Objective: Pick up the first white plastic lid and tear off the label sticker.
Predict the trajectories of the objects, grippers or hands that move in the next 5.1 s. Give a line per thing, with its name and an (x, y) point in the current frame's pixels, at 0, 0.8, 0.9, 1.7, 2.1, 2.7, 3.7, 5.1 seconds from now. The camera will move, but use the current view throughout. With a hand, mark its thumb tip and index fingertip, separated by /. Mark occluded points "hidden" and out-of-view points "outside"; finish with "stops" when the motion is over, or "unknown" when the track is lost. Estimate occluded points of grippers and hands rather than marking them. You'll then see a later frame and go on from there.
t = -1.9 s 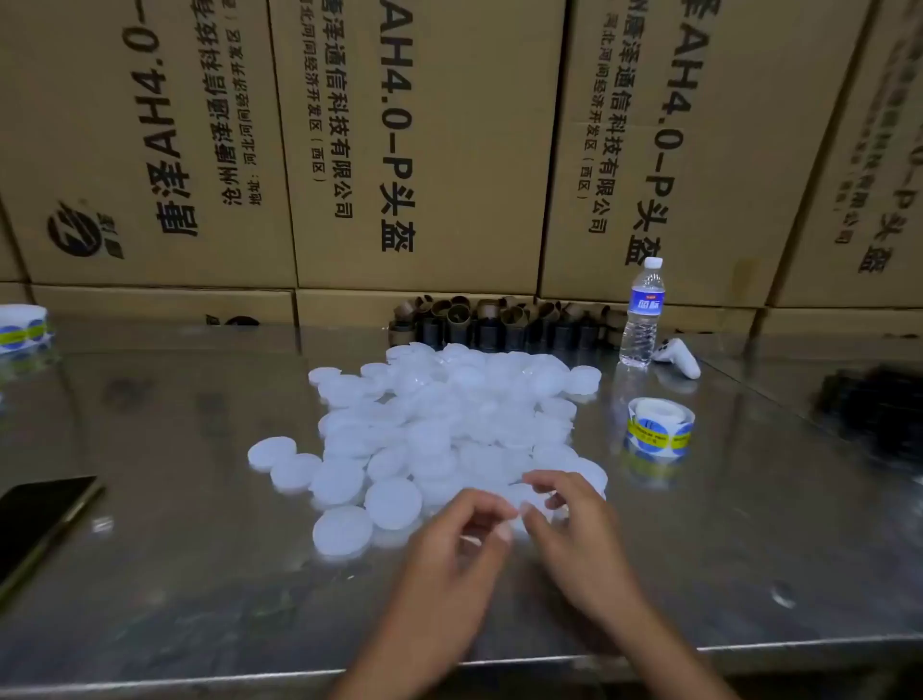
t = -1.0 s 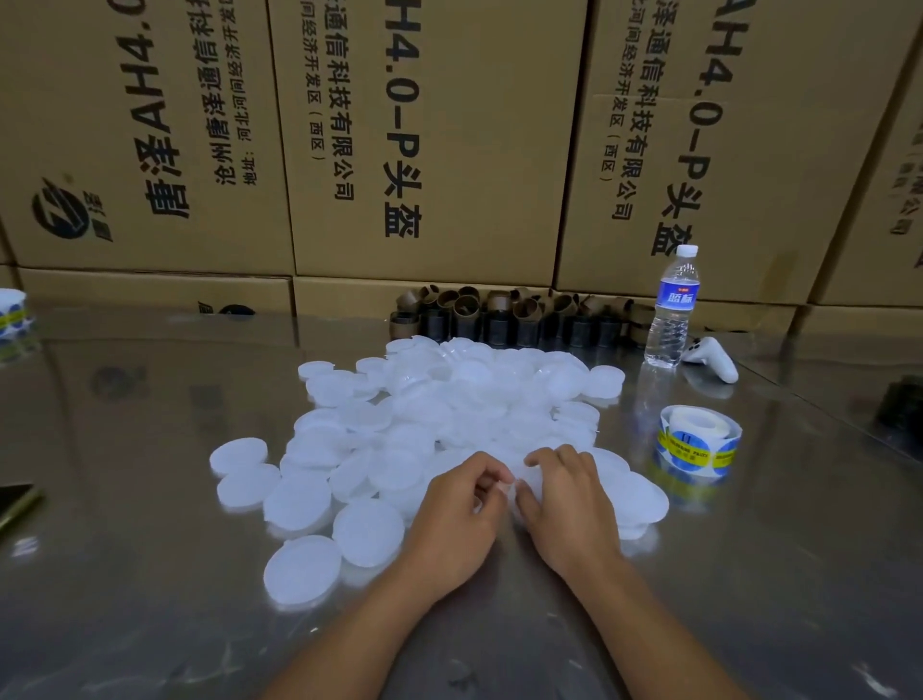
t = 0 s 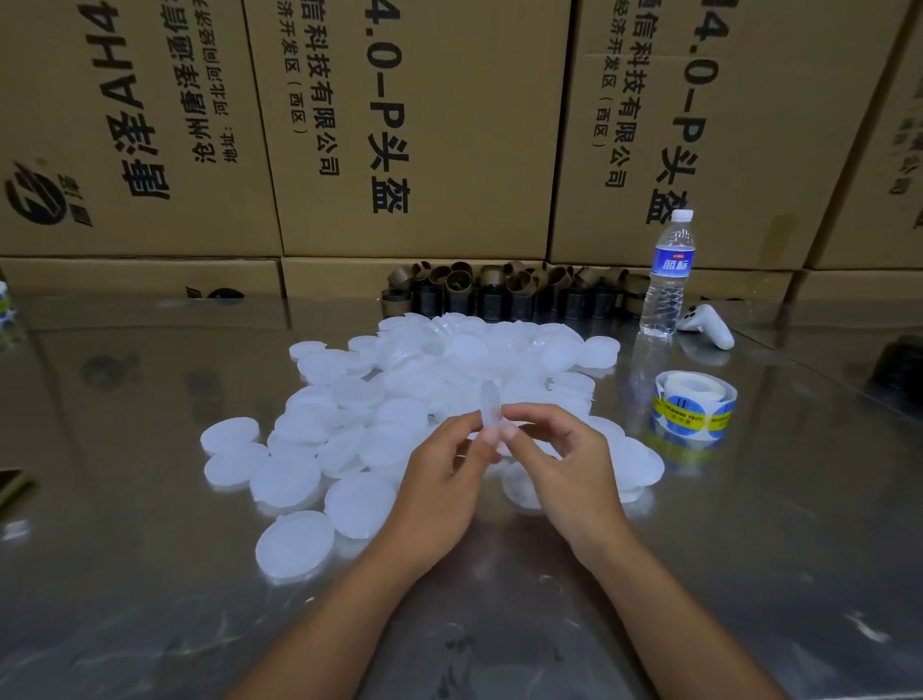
white plastic lid: (490, 408) (489, 421) (487, 418) (474, 436) (472, 436) (480, 431) (458, 432) (528, 402)
roll of blue and yellow labels: (694, 406) (694, 406) (694, 406) (694, 406) (694, 406) (663, 402) (526, 383) (612, 379)
round blue and yellow sticker: hidden hidden hidden hidden hidden hidden (467, 395) (534, 372)
left hand: (497, 421)/(517, 418) (475, 405)/(492, 410) (483, 413)/(486, 401) (475, 415)/(497, 418) (470, 411)/(491, 410) (479, 408)/(494, 389) (450, 383)/(469, 394) (520, 351)/(533, 368)
right hand: (499, 421)/(498, 410) (505, 423)/(505, 423) (500, 427)/(501, 427) (490, 434)/(497, 434) (608, 376)/(602, 359) (646, 400)/(678, 380) (483, 424)/(526, 350) (584, 379)/(604, 345)

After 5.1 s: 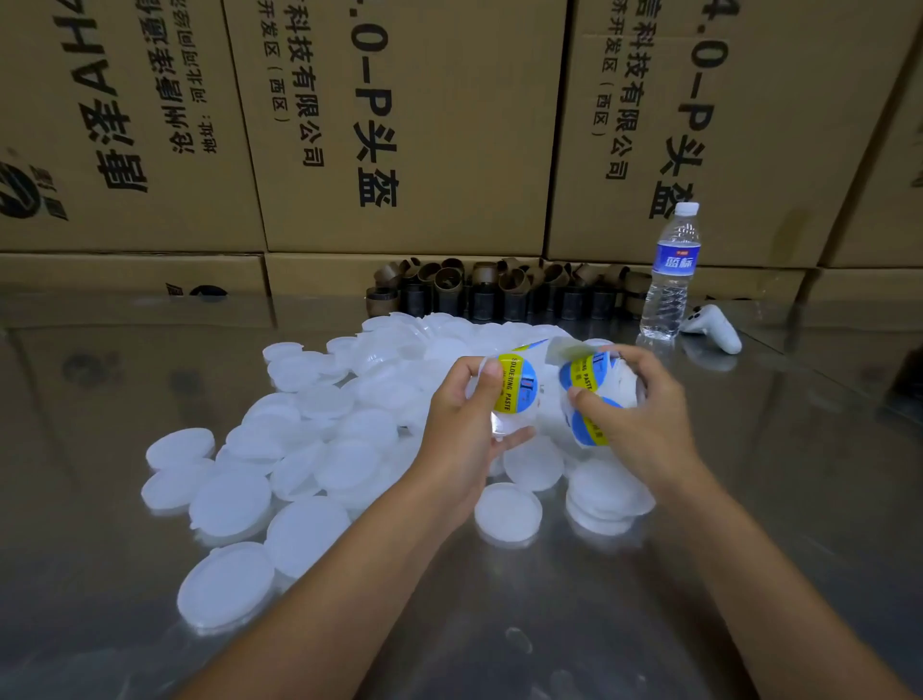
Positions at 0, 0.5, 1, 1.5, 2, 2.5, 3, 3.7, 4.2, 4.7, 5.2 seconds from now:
white plastic lid: (505, 419) (559, 413) (540, 388) (446, 451) (454, 455) (451, 455) (449, 459) (443, 452) (442, 445) (442, 450) (416, 438)
roll of blue and yellow labels: (598, 395) (633, 400) (614, 405) (588, 389) (575, 394) (580, 392) (570, 390) (574, 391) (591, 399) stops
round blue and yellow sticker: (512, 384) (564, 387) (548, 357) (466, 420) (480, 410) (479, 416) (479, 418) (472, 420) (524, 385) (498, 387) (510, 381)
round blue and yellow sticker: (531, 346) (585, 355) (554, 364) (503, 379) (485, 362) (483, 370) (469, 372) (465, 371) (481, 359) (461, 359) (493, 398)
left hand: (497, 360)/(510, 380) (547, 362)/(560, 376) (530, 331)/(544, 345) (460, 395)/(471, 413) (459, 396)/(482, 409) (453, 397)/(476, 408) (451, 382)/(487, 399) (447, 388)/(469, 399) (445, 383)/(464, 407) (456, 392)/(463, 408) (425, 371)/(426, 390)
right hand: (571, 391)/(594, 353) (613, 426)/(627, 364) (593, 408)/(630, 373) (638, 373)/(628, 359) (479, 381)/(481, 400) (482, 398)/(475, 378) (481, 396)/(478, 382) (499, 415)/(487, 413) (546, 384)/(551, 383) (510, 390)/(511, 386) (513, 380)/(517, 358)

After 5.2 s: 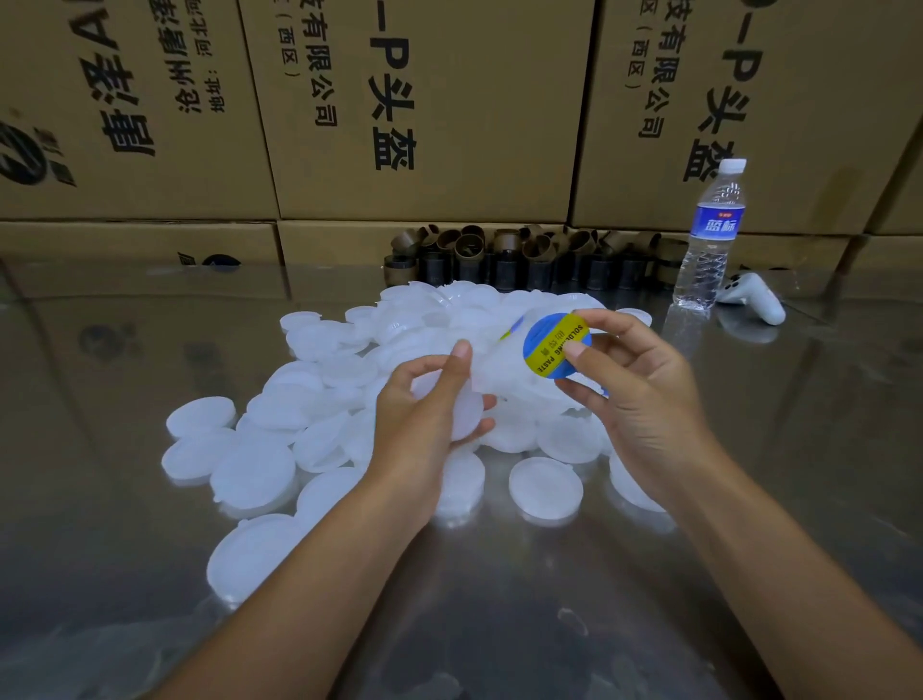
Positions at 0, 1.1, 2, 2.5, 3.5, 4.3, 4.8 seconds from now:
white plastic lid: (450, 407) (508, 421) (513, 425) (512, 421) (510, 423) (512, 408) (503, 403)
round blue and yellow sticker: (557, 345) (501, 413) (513, 421) (513, 419) (513, 419) (513, 406) (504, 403)
left hand: (460, 335)/(459, 356) (465, 340)/(538, 371) (466, 337)/(539, 379) (467, 335)/(542, 379) (512, 382)/(547, 379) (531, 404)/(549, 376) (499, 351)/(533, 383)
right hand: (559, 344)/(566, 319) (522, 385)/(520, 339) (513, 381)/(521, 345) (514, 380)/(525, 343) (512, 381)/(521, 354) (528, 361)/(538, 337) (511, 370)/(505, 380)

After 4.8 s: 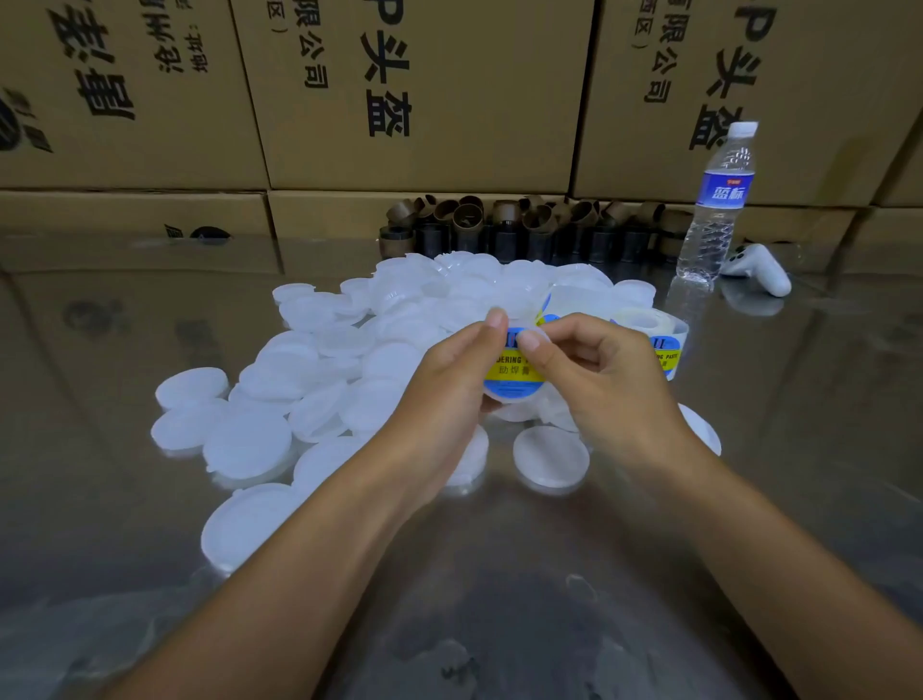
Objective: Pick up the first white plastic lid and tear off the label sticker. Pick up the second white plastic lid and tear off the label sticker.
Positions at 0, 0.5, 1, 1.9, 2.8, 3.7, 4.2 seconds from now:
white plastic lid: (511, 364) (509, 341) (512, 339) (653, 278) hidden (760, 373) (760, 373)
white plastic lid: (551, 456) (551, 456) (551, 456) (551, 456) (555, 457) (527, 355) (501, 357)
round blue and yellow sticker: (512, 364) (510, 341) (513, 339) (653, 277) hidden (760, 368) (760, 368)
left hand: (504, 313)/(539, 348) (503, 312)/(523, 330) (500, 316)/(517, 333) (471, 318)/(472, 300) (583, 483)/(566, 477) (537, 339)/(530, 334) (509, 326)/(522, 332)
right hand: (517, 333)/(510, 344) (517, 333)/(515, 349) (516, 333)/(521, 316) (665, 287)/(679, 258) (749, 312)/(754, 282) (553, 348)/(550, 354) (532, 364)/(532, 363)

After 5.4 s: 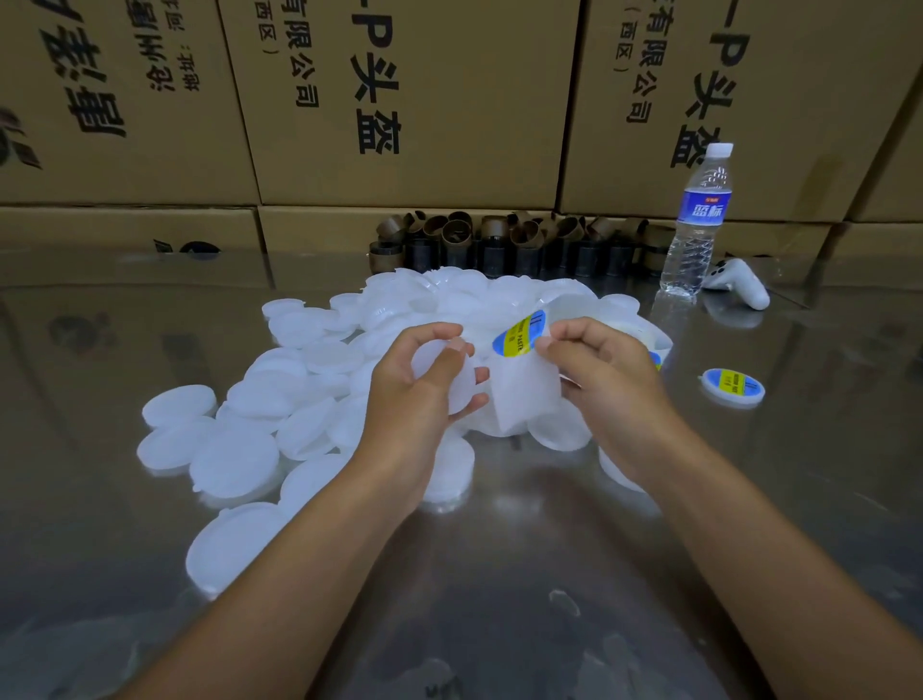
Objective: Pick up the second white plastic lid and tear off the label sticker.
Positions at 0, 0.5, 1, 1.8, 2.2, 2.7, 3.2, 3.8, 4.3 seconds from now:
white plastic lid: (444, 375) (442, 374) (459, 381) hidden hidden (431, 386) (464, 379) (487, 397) (495, 402)
roll of blue and yellow labels: (645, 346) (629, 342) (599, 361) (639, 344) (632, 352) stops
round blue and yellow sticker: (519, 335) (501, 354) (509, 372) (508, 391) (495, 396) (564, 303) (530, 331) (495, 394) (500, 400)
left hand: (460, 343)/(470, 331) (497, 353)/(491, 352) (503, 373)/(513, 346) (488, 352)/(512, 372) (473, 355)/(493, 362) (424, 328)/(423, 332) (453, 339)/(480, 336) (478, 349)/(517, 359) (470, 339)/(530, 362)
right hand: (532, 341)/(536, 344) (527, 343)/(541, 354) (526, 352)/(530, 320) (532, 360)/(518, 352) (516, 394)/(501, 394) (562, 329)/(585, 314) (535, 344)/(541, 291) (505, 370)/(504, 327) (509, 371)/(506, 332)

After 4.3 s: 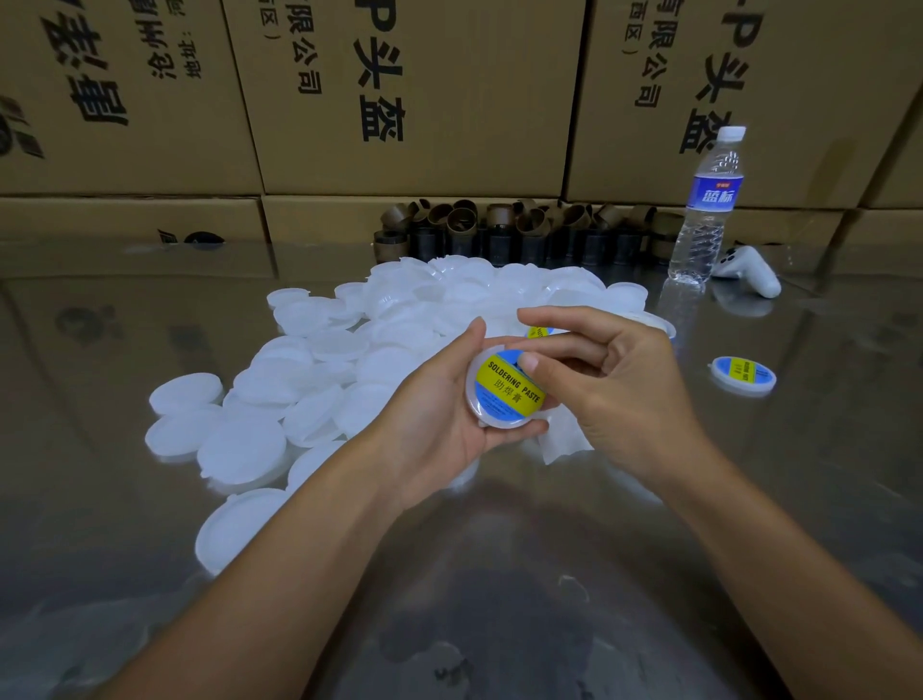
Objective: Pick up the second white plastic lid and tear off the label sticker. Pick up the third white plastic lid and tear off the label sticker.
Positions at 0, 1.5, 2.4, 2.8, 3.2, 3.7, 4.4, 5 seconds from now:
white plastic lid: (503, 388) (508, 388) (500, 361) (515, 345) (539, 317) (741, 364) (725, 364) (725, 364)
white plastic lid: (694, 437) (694, 437) (694, 437) (694, 437) (694, 437) (694, 437) (694, 437) (645, 428)
round blue and yellow sticker: (509, 385) (509, 387) (501, 359) (515, 345) (539, 317) (741, 361) (725, 360) (725, 360)
left hand: (477, 324)/(538, 349) (523, 391)/(547, 354) (501, 324)/(516, 343) (507, 337)/(494, 328) (484, 329)/(494, 325) (466, 335)/(483, 331) (439, 340)/(458, 326) (497, 384)/(521, 378)
right hand: (518, 356)/(515, 316) (518, 365)/(516, 319) (501, 362)/(519, 349) (540, 328)/(535, 340) (551, 319)/(562, 301) (751, 360)/(757, 352) (577, 357)/(560, 351) (595, 433)/(645, 415)

